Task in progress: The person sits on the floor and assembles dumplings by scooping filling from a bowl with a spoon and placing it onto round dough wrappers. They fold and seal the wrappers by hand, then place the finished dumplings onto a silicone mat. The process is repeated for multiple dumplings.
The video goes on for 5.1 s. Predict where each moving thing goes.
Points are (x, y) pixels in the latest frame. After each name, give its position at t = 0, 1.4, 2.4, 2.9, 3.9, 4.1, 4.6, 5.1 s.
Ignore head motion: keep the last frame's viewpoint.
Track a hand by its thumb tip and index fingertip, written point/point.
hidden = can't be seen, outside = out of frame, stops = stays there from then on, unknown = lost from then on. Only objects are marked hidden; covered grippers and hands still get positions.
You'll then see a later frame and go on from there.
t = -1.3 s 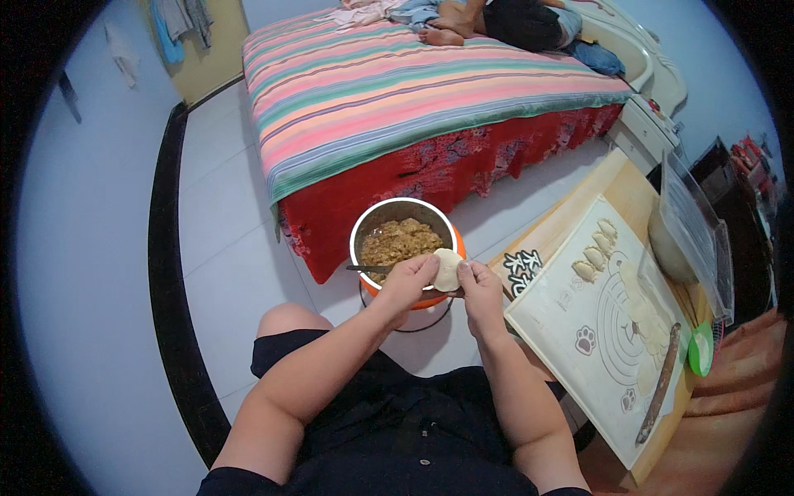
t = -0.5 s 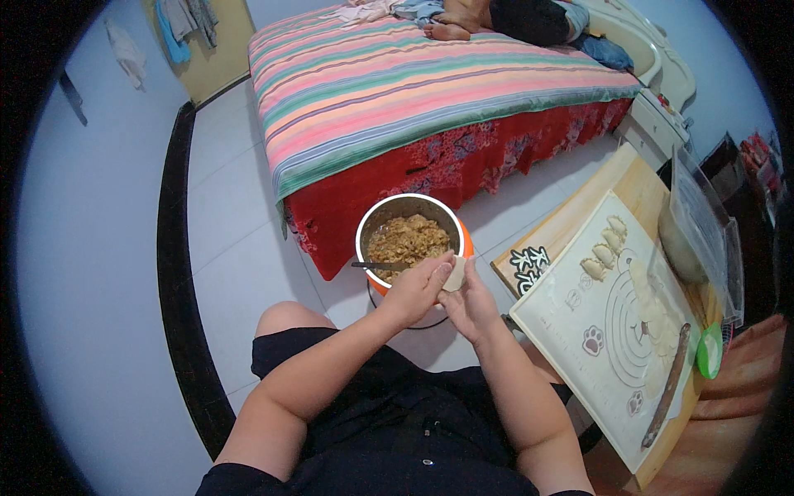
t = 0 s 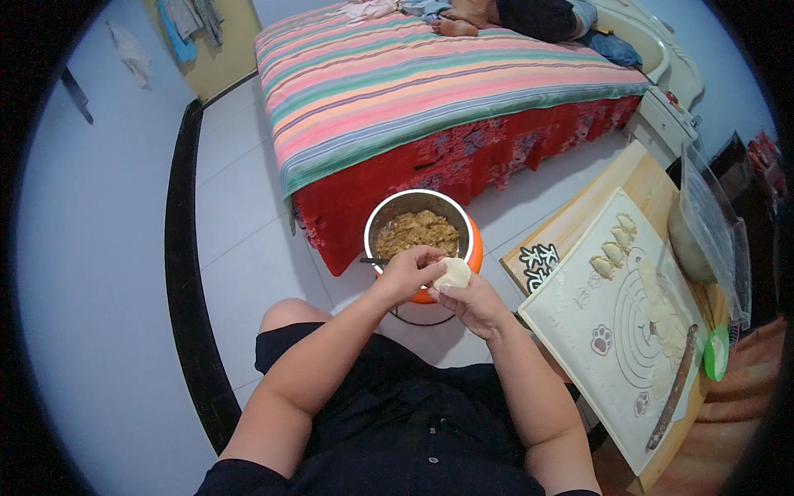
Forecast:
round dough wrapper: (453, 274) (465, 286) (471, 286) stops
flat metal filling spoon: (376, 260) (401, 262) (405, 257) (401, 250) (400, 249) (400, 246) (416, 253) (405, 258)
left hand: (443, 265)/(441, 256) (400, 256)/(399, 254) (392, 248)/(394, 250) (392, 243)/(396, 245) (378, 241)/(384, 243) (392, 246)/(395, 243) (415, 261)/(419, 254) (395, 249)/(398, 255)
right hand: (444, 285)/(439, 266) (477, 272)/(463, 274) (484, 273)/(472, 274) (484, 273)/(473, 272) (485, 272)/(470, 273) stops

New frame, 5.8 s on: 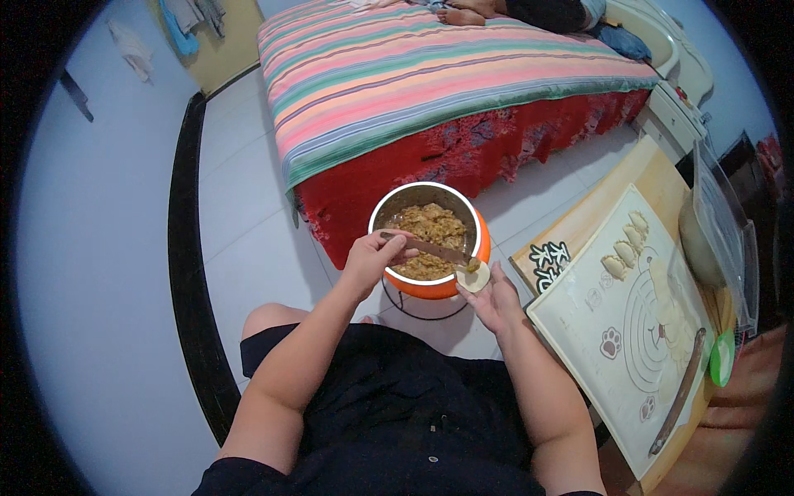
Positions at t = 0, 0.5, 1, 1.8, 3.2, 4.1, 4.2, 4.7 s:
left hand: (401, 237)/(409, 236) (397, 240)/(404, 236) (415, 246)/(418, 239) (420, 255)/(424, 250) (393, 233)/(401, 233) (389, 236)/(397, 236) (391, 236)/(400, 237) (387, 231)/(395, 230)

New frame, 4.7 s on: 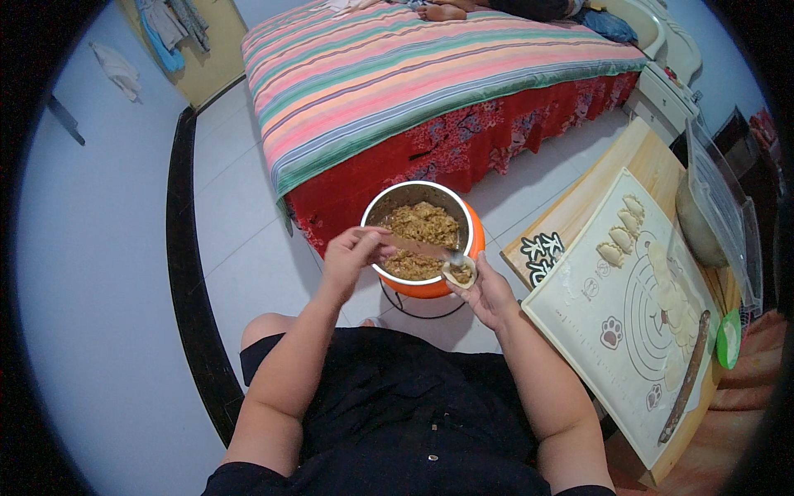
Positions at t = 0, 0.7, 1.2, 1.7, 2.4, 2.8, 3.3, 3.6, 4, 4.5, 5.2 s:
round dough wrapper: (460, 273) (442, 283) (432, 270) (437, 270) (438, 283) (439, 286) (433, 273) (434, 277) (434, 277) (436, 283) (439, 283)
flat metal filling spoon: (412, 246) (377, 261) stops
left hand: (375, 234)/(384, 232) (409, 251)/(413, 241) (420, 247)/(444, 251) (425, 254)/(449, 256) (451, 295)/(448, 252) (451, 298)/(455, 271) (432, 280)/(441, 255) (436, 284)/(445, 260) (436, 283)/(445, 260) (438, 288)/(446, 266) (439, 295)/(447, 264)
right hand: (482, 252)/(457, 255) (464, 257)/(435, 266) (455, 264)/(446, 249) (454, 286)/(451, 275) (459, 282)/(462, 274) (459, 281)/(464, 271) (457, 289)/(461, 274) (461, 285)/(463, 274) (463, 282)/(466, 263) (460, 286)/(459, 274) (464, 286)/(463, 277)

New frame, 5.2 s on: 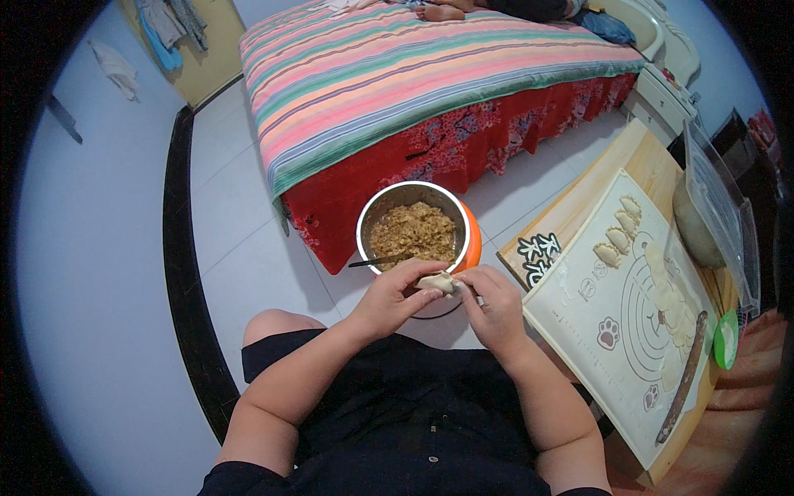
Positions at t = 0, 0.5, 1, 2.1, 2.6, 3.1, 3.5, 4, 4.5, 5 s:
round dough wrapper: (437, 284) (442, 285) (441, 291) (441, 282) (444, 277) (446, 285) (445, 284) (445, 292) stops
left hand: (436, 296)/(445, 264) (434, 299)/(435, 275) (439, 304)/(444, 282) (446, 297)/(452, 277) (445, 294)/(452, 274) (446, 299)/(455, 278) (446, 296)/(454, 276) (446, 299)/(455, 287) (448, 297)/(457, 286) (448, 296)/(458, 275)
right hand: (462, 287)/(461, 277) (461, 289)/(460, 273) (459, 292)/(459, 280) (458, 291)/(458, 276) (458, 288)/(459, 273) (457, 290)/(459, 280) (458, 290)/(457, 274) (457, 293)/(459, 279) (460, 291)/(462, 264) (465, 283)/(466, 255)

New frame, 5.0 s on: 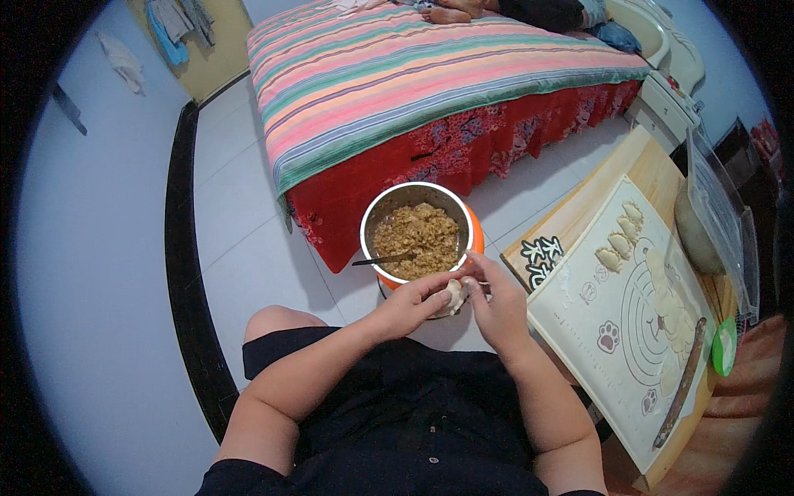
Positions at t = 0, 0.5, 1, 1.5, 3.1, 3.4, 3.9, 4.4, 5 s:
round dough wrapper: (452, 296) (445, 298) (446, 301) (450, 300) (446, 279) (446, 283) (445, 287) (451, 287) (455, 319)
left hand: (450, 296)/(460, 275) (446, 286)/(457, 273) (444, 281)/(455, 272) (448, 288)/(458, 271) (447, 288)/(453, 261) (452, 290)/(456, 265) (450, 291)/(456, 270) (442, 278)/(455, 271) (453, 267)/(482, 273)
right hand: (467, 284)/(469, 256) (459, 289)/(463, 259) (459, 290)/(462, 260) (461, 290)/(462, 260) (462, 284)/(471, 259) (462, 284)/(471, 255) (460, 287)/(468, 259) (461, 290)/(466, 262) (462, 332)/(461, 298)

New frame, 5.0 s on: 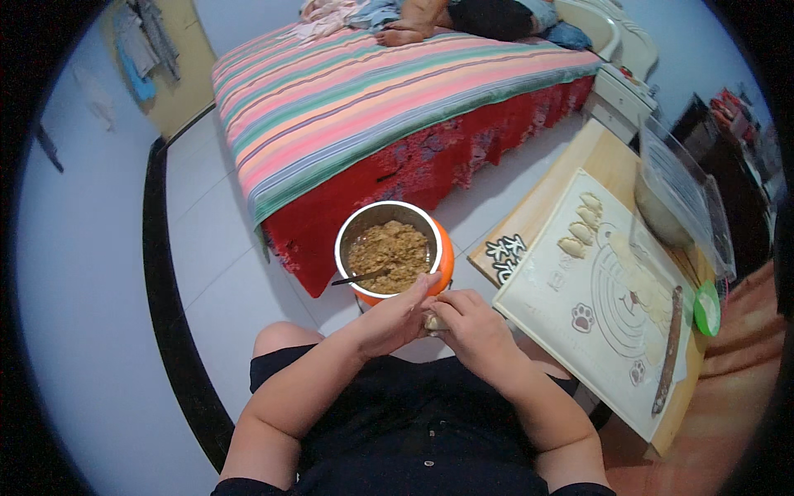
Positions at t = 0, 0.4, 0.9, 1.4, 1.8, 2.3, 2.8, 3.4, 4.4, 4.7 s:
round dough wrapper: (433, 321) (569, 265) stops
round dough wrapper: hidden hidden (619, 244) (617, 248) (620, 251) (557, 235) (412, 255) (413, 283) (411, 298) (411, 291)
left hand: (425, 273)/(453, 277) (460, 297)/(465, 279) (457, 298)/(461, 285) (454, 296)/(458, 285) (453, 298)/(460, 289) (450, 288)/(473, 295) (399, 248)/(421, 247) (400, 261)/(418, 270) (408, 271)/(418, 281) (400, 270)/(415, 272)
right hand: (442, 332)/(436, 301) (562, 276)/(567, 257) (624, 258)/(626, 242) (622, 256)/(626, 247) (629, 241)/(630, 238) (578, 222)/(570, 218) (445, 264)/(444, 243) (420, 277)/(409, 277) (420, 276)/(409, 292) (416, 292)/(406, 287)

